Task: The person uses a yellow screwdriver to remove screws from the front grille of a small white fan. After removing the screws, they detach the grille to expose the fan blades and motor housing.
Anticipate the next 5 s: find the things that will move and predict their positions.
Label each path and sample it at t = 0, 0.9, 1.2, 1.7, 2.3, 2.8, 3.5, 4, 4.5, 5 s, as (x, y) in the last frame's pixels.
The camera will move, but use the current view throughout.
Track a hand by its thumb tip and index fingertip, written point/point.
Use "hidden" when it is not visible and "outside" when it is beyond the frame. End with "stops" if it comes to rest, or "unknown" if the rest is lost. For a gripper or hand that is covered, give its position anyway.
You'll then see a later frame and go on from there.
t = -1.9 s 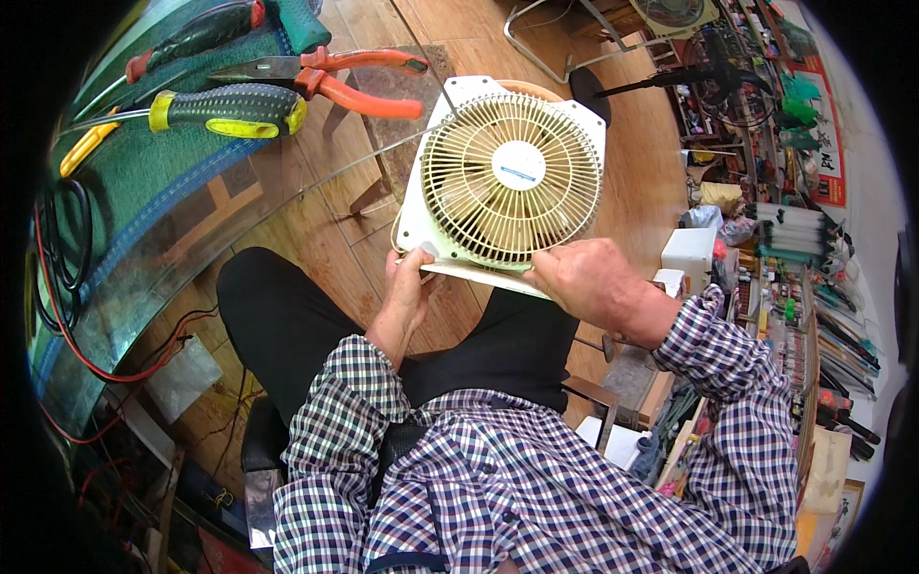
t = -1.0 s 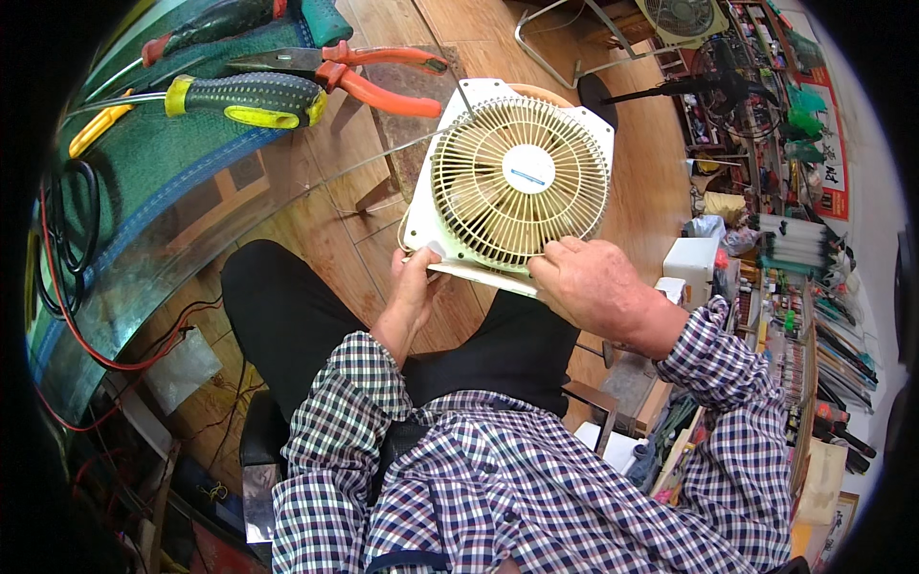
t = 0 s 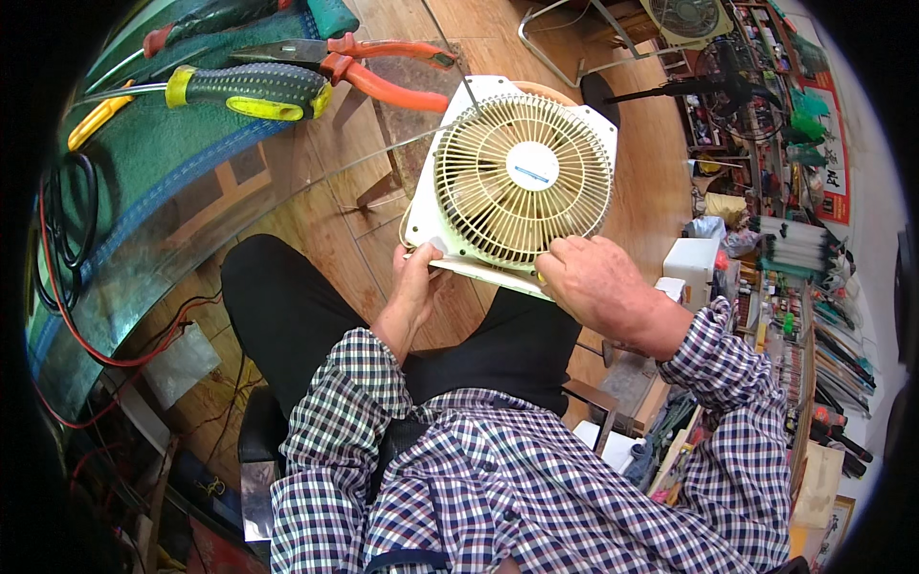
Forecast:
small yellow screwdriver: (540, 277) (543, 280) (570, 271) (509, 243) hidden hidden hidden hidden hidden hidden
right hand: (551, 283)/(558, 275) (554, 283)/(560, 273) (561, 273)/(566, 266) (506, 248)/(512, 239) (467, 240)/(472, 230) (454, 241)/(458, 228) (454, 242)/(460, 225) (452, 244)/(458, 228) (462, 246)/(466, 235) (463, 257)/(457, 249)

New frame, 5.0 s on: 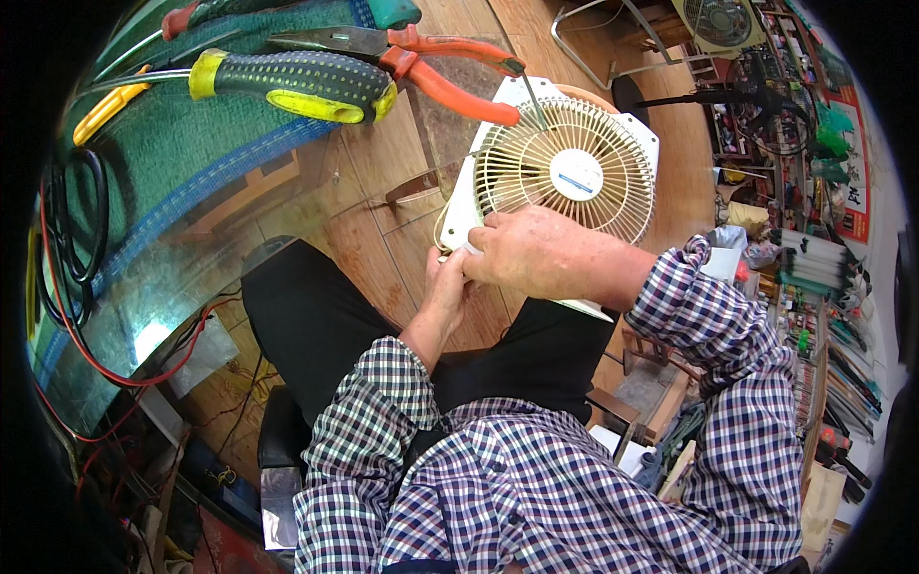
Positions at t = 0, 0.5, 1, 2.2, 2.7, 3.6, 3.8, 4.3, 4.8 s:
right hand: (494, 266)/(488, 257) (510, 263)/(511, 255) (507, 252)/(520, 246) (516, 270)/(524, 261) (494, 269)/(493, 259) (483, 264)/(484, 248) (494, 260)/(493, 243) (499, 254)/(501, 236) (483, 264)/(484, 241)

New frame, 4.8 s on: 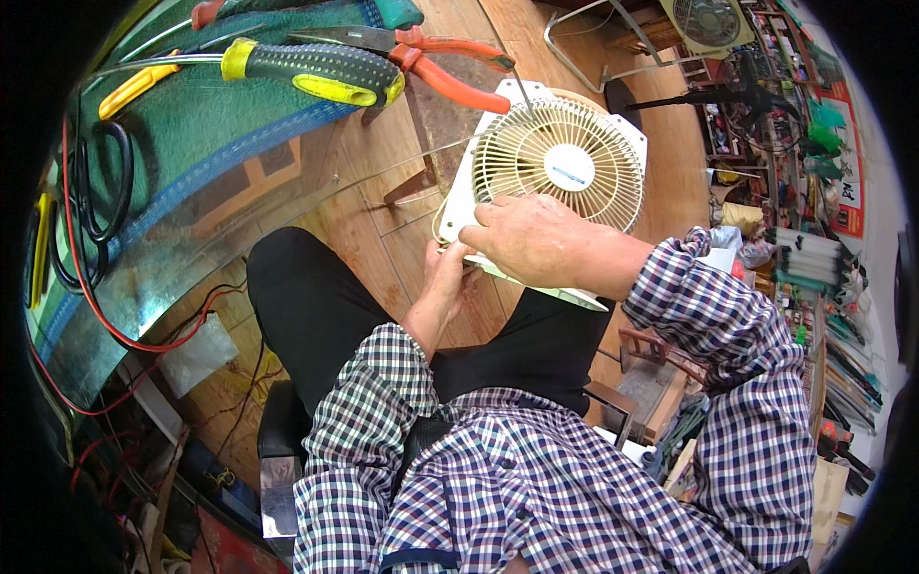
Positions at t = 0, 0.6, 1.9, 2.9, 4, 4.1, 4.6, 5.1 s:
small yellow screwdriver: hidden hidden hidden hidden (536, 215) (570, 221) hidden hidden
left hand: (468, 235)/(468, 230) (474, 241)/(462, 232) (468, 236)/(464, 230) (459, 235)/(461, 232) (454, 247)/(455, 236) (455, 248)/(456, 238) (447, 244)/(451, 237) (451, 246)/(453, 249)
right hand: (481, 255)/(482, 233) (486, 254)/(484, 236) (481, 253)/(477, 238) (474, 247)/(468, 232) (518, 221)/(524, 175) (562, 210)/(580, 159) (557, 312)/(570, 280) (585, 298)/(582, 295)

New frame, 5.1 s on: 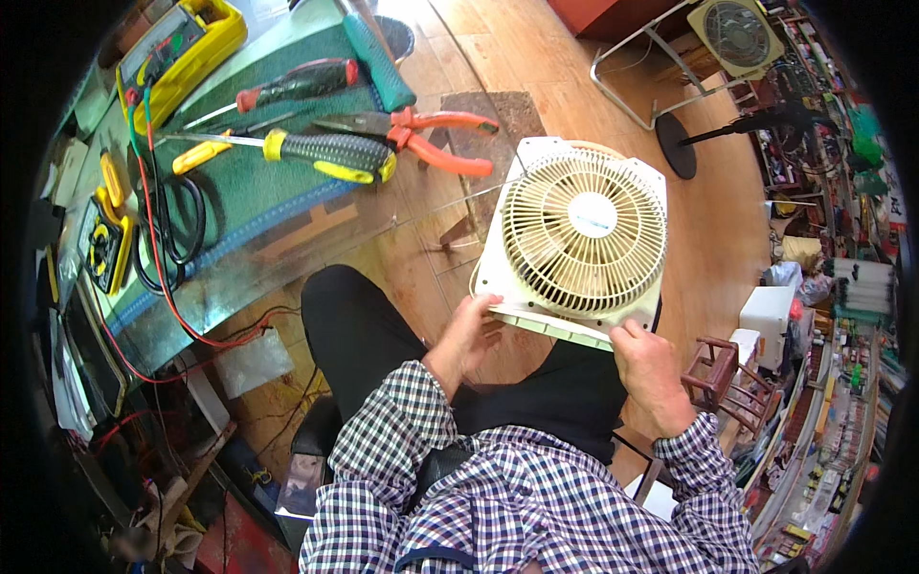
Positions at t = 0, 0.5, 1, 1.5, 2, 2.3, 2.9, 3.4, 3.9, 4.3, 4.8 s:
small white box fan: (579, 237) (580, 250) (581, 237) (588, 233) (595, 240) (591, 238) (595, 239) (595, 231) stops
small yellow screwdriver: hidden hidden hidden hidden hidden hidden (743, 293) (596, 272) (533, 263) (517, 273) (518, 272)
left hand: (494, 292)/(499, 294) (499, 220)/(521, 248) (497, 255)/(529, 257) (513, 269)/(539, 264) (506, 224)/(524, 223) (500, 244)/(522, 236) (504, 245)/(524, 234) (507, 239)/(529, 230) stops
right hand: (620, 346)/(617, 343) (630, 358)/(632, 355) (674, 317)/(672, 310) (693, 296)/(690, 287) (701, 301)/(696, 292) (706, 285)/(703, 276) (732, 284)/(729, 270) (603, 227)/(599, 224) (514, 274)/(520, 257) (509, 279)/(517, 269) (509, 283)/(514, 268)

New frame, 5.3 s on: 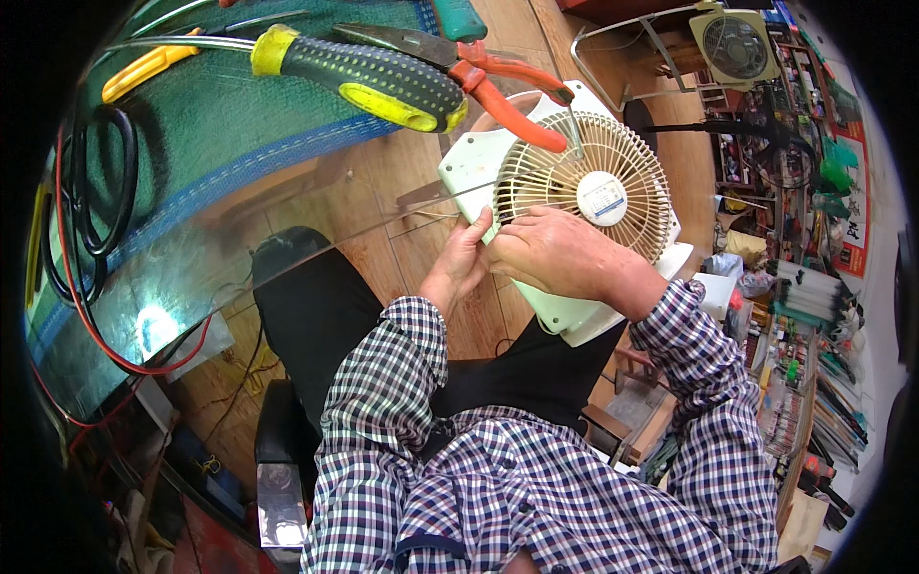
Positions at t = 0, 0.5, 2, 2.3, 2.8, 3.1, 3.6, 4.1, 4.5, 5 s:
right hand: (508, 262)/(511, 258) (516, 273)/(525, 270) (518, 279)/(516, 266) (516, 276)/(522, 264) (493, 271)/(513, 254) (497, 275)/(516, 259) (519, 262)/(527, 250) (504, 248)/(498, 229) (509, 251)/(509, 236) (515, 260)/(529, 249)

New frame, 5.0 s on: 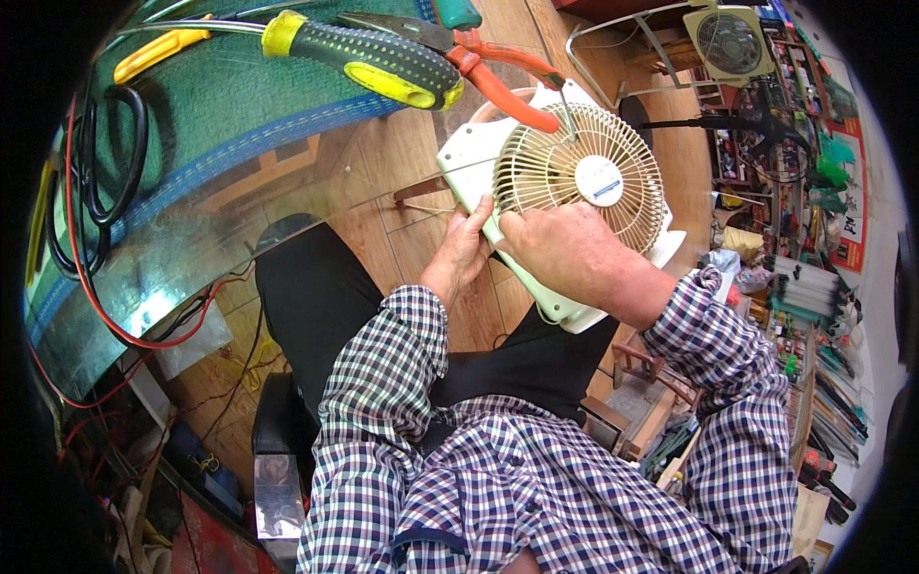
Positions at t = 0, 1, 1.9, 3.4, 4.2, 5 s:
small white box fan: (570, 195) (570, 192) (572, 190) (560, 188) (539, 195) (534, 161)
small yellow screwdriver: hidden hidden (516, 241) (543, 232) (642, 297) (627, 229)
left hand: (485, 191)/(499, 185) (487, 191)/(498, 184) (487, 189)/(499, 182) (479, 186)/(493, 182) (456, 195)/(473, 190) (415, 182)/(425, 180)
right hand: (518, 250)/(532, 238) (519, 250)/(533, 236) (514, 239)/(526, 226) (540, 238)/(545, 222) (635, 285)/(627, 288) (609, 236)/(606, 212)

